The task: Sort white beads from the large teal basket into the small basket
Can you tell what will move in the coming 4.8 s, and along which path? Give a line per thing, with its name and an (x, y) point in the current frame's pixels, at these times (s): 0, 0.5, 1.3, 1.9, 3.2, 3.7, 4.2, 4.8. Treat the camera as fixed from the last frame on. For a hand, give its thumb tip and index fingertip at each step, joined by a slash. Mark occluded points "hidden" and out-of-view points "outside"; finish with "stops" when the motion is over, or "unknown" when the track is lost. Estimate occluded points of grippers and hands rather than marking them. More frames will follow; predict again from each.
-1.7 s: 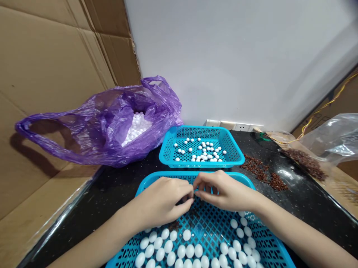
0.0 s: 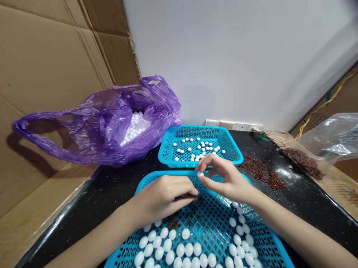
white bead: (200, 175) (199, 184) (200, 184) (202, 175) (198, 182) (198, 185) stops
left hand: (192, 199)/(197, 199) (190, 184)/(190, 188) (193, 191)/(195, 192) (190, 180)/(194, 179) (187, 185)/(192, 182) (189, 188)/(191, 191) (189, 188)/(194, 191) (188, 190)/(193, 194)
right hand: (201, 180)/(201, 175) (198, 189)/(198, 186) (196, 191)/(195, 192) (199, 178)/(199, 180) (200, 192)/(204, 176) (201, 196)/(206, 178) (202, 191)/(213, 179) (202, 194)/(216, 183)

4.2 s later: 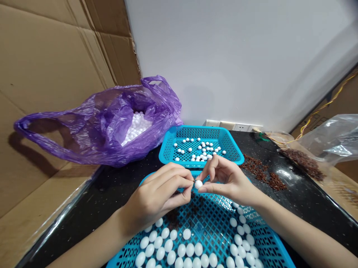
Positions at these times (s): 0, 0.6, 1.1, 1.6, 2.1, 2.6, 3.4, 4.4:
white bead: (199, 185) (199, 185) (201, 177) (196, 181) (196, 182) (196, 182) hidden hidden
left hand: (190, 188)/(195, 191) (190, 190)/(195, 194) (190, 186)/(195, 175) (193, 185)/(194, 170) (193, 186)/(195, 171) (192, 187)/(195, 173) (195, 191)/(194, 194) (182, 210)/(187, 211)
right hand: (203, 192)/(215, 180) (204, 195)/(217, 184) (204, 185)/(216, 175) (203, 187)/(210, 175) (202, 188)/(211, 175) (202, 187)/(211, 175) (216, 147)/(211, 147) (213, 227)/(206, 223)

